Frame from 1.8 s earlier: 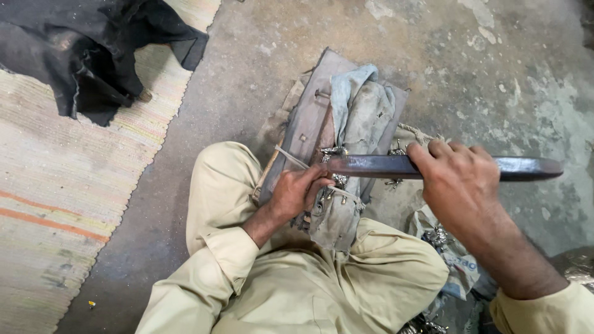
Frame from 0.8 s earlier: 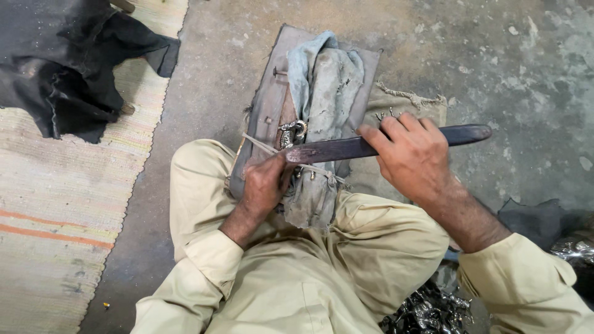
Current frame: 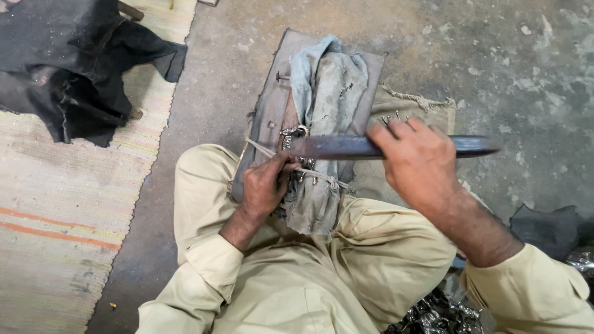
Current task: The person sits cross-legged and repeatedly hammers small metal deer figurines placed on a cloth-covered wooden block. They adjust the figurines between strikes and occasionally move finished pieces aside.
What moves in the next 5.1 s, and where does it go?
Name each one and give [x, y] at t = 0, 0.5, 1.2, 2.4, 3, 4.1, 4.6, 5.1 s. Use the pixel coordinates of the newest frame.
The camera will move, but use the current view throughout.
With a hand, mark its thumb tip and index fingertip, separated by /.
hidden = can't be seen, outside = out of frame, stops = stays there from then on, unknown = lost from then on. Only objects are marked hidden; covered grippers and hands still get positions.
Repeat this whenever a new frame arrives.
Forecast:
dark wooden mallet stick: [394, 147] [376, 139] [391, 136] [324, 56] [322, 53] [331, 76] [356, 117] [389, 149]
small punch chisel: [288, 157] [287, 150] hidden [254, 99] [252, 107] [257, 118] [260, 135] [309, 152]
metal deer figurine: [294, 147] [292, 144] [286, 136] [268, 124] [266, 127] [266, 130] [276, 140] [290, 146]
left hand: [292, 165]/[290, 152] [287, 162]/[286, 146] [278, 162]/[281, 143] [254, 119]/[249, 98] [258, 124]/[249, 104] [258, 134]/[254, 115] [271, 145]/[261, 128] [305, 165]/[305, 150]
right hand: [385, 154]/[373, 129] [375, 147]/[369, 124] [382, 141]/[367, 125] [321, 76]/[314, 45] [331, 79]/[316, 51] [333, 88]/[326, 64] [350, 132]/[344, 106] [383, 158]/[386, 134]

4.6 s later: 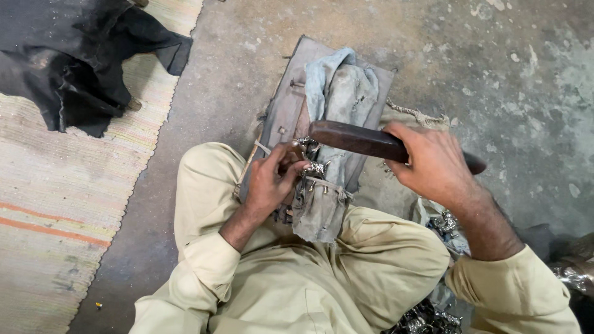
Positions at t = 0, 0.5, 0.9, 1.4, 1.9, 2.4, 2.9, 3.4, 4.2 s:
dark wooden mallet stick: [397, 148] [425, 180] [445, 193] [444, 187] [454, 186] [439, 180] [441, 163] [423, 178] [435, 188]
small punch chisel: [295, 154] [341, 174] hidden hidden hidden [334, 163] [343, 162] [331, 162] [331, 171]
metal deer figurine: [311, 160] [323, 167] [325, 169] [321, 164] [328, 162] [330, 159] [329, 157] [327, 164] [318, 166]
left hand: [305, 164]/[297, 147] [336, 186]/[338, 172] [338, 189]/[340, 177] [330, 185]/[336, 173] [341, 185]/[343, 170] [342, 176]/[334, 160] [343, 176]/[341, 161] [334, 175]/[331, 160] [321, 185]/[333, 168]
right hand: [390, 162]/[386, 136] [417, 188]/[425, 167] [436, 191]/[430, 174] [435, 185]/[426, 170] [445, 186]/[438, 169] [434, 186]/[430, 165] [435, 170]/[437, 150] [413, 186]/[417, 164] [425, 191]/[422, 173]

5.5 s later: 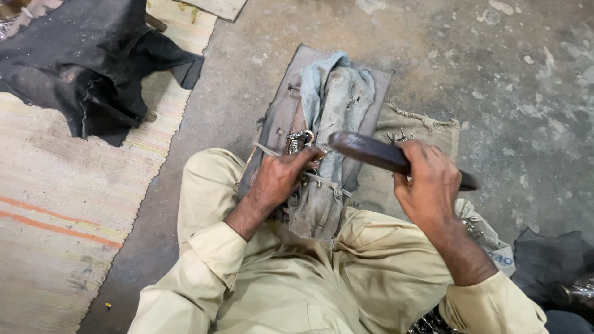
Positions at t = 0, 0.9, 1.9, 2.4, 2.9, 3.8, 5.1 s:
dark wooden mallet stick: [402, 161] [404, 163] [389, 159] [381, 157] [376, 144] [404, 163] [395, 157]
small punch chisel: [323, 152] [315, 153] [305, 153] [300, 152] [301, 160] hidden [318, 160]
left hand: [305, 166]/[319, 149] [297, 169]/[311, 145] [296, 167]/[301, 149] [306, 163]/[299, 154] [299, 168]/[296, 155] [300, 170]/[303, 152] [299, 164]/[312, 150]
right hand: [400, 171]/[401, 148] [397, 169]/[394, 149] [382, 168]/[376, 147] [375, 161]/[375, 140] [378, 152]/[366, 131] [397, 168]/[383, 146] [394, 167]/[393, 144]

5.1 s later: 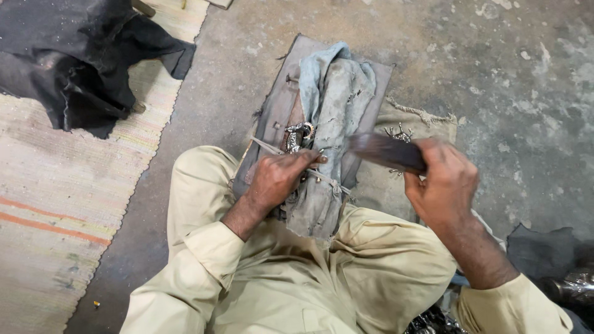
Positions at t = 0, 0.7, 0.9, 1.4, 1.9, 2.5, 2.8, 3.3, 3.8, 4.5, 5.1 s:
dark wooden mallet stick: [408, 158] [415, 159] [410, 158] [415, 161] [399, 150] [402, 151] [400, 143] [321, 257] stops
small punch chisel: [322, 159] [318, 158] [317, 157] [314, 152] [309, 148] [300, 148] [296, 147] hidden hidden hidden hidden
metal deer figurine: [299, 144] [299, 142] [300, 143] [300, 143] [305, 146] [299, 142] [302, 146] [292, 145] [292, 145] [292, 145] [270, 160]
grey cord strap: [307, 171] [307, 171] [307, 171] [307, 171] [307, 171] [307, 171] [307, 171] [291, 161] [270, 155] [255, 188] [275, 186]
left hand: [301, 163]/[316, 148] [296, 163]/[315, 146] [302, 161]/[313, 147] [295, 165]/[309, 144] [296, 160]/[306, 140] [294, 160]/[305, 144] [292, 151]/[294, 139] [231, 126]/[239, 118] [240, 87]/[243, 87] [191, 141]/[201, 136] [228, 131]/[234, 118]
right hand: [405, 168]/[406, 144] [406, 165]/[402, 140] [402, 163]/[401, 140] [405, 171]/[395, 145] [396, 155]/[401, 136] [395, 156]/[398, 137] [400, 154]/[411, 133] [355, 225]/[359, 212] [275, 150]/[288, 135] [270, 143]/[284, 139] [258, 138]/[263, 115]

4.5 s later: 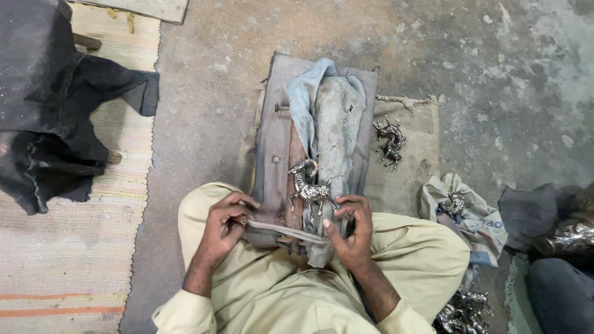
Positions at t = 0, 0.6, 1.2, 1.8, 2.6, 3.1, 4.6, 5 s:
small punch chisel: hidden hidden hidden hidden [314, 235] [331, 241] hidden hidden
metal deer figurine: [312, 187] [302, 208] [324, 230] [307, 249] [447, 329] [438, 317] hidden hidden
grey cord strap: [286, 231] [303, 223] stops
left hand: [237, 227]/[248, 221] [285, 222]/[289, 209] [312, 269]/[317, 258] [318, 269]/[333, 264] [329, 224]/[323, 223] [345, 228]/[342, 225] [343, 179]/[340, 176] [338, 181]/[335, 179]
right hand: [326, 220]/[338, 213] [319, 224]/[321, 202] [351, 242]/[361, 250] [376, 275]/[382, 269] outside outside [422, 127]/[434, 121] [414, 130]/[431, 120]

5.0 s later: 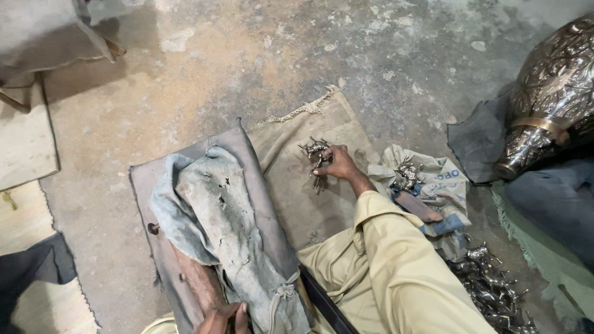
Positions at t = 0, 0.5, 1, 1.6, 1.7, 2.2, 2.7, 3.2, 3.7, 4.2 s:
small punch chisel: hidden hidden hidden hidden [312, 221] [280, 268] [239, 327] outside outside outside
metal deer figurine: [316, 148] [325, 157] [316, 158] [304, 181] [308, 194] [288, 245] [259, 262] [247, 302] [257, 290] [259, 287]
metal deer figurine: [321, 172] [321, 172] [316, 167] [314, 183] [319, 194] [317, 227] [325, 239] [331, 208] [325, 228] [325, 228]
left hand: [243, 299]/[237, 302] [237, 307]/[234, 308] [236, 305]/[231, 304] [318, 226]/[301, 198] [322, 227]/[310, 206] [294, 301]/[278, 285] outside outside outside/[196, 331] outside
right hand: [307, 173]/[320, 148] [317, 177]/[329, 163] [314, 156]/[323, 154] [335, 190]/[336, 194] [341, 202]/[341, 203] [312, 303]/[325, 294] [320, 316]/[330, 311] [317, 220]/[327, 210] outside outside

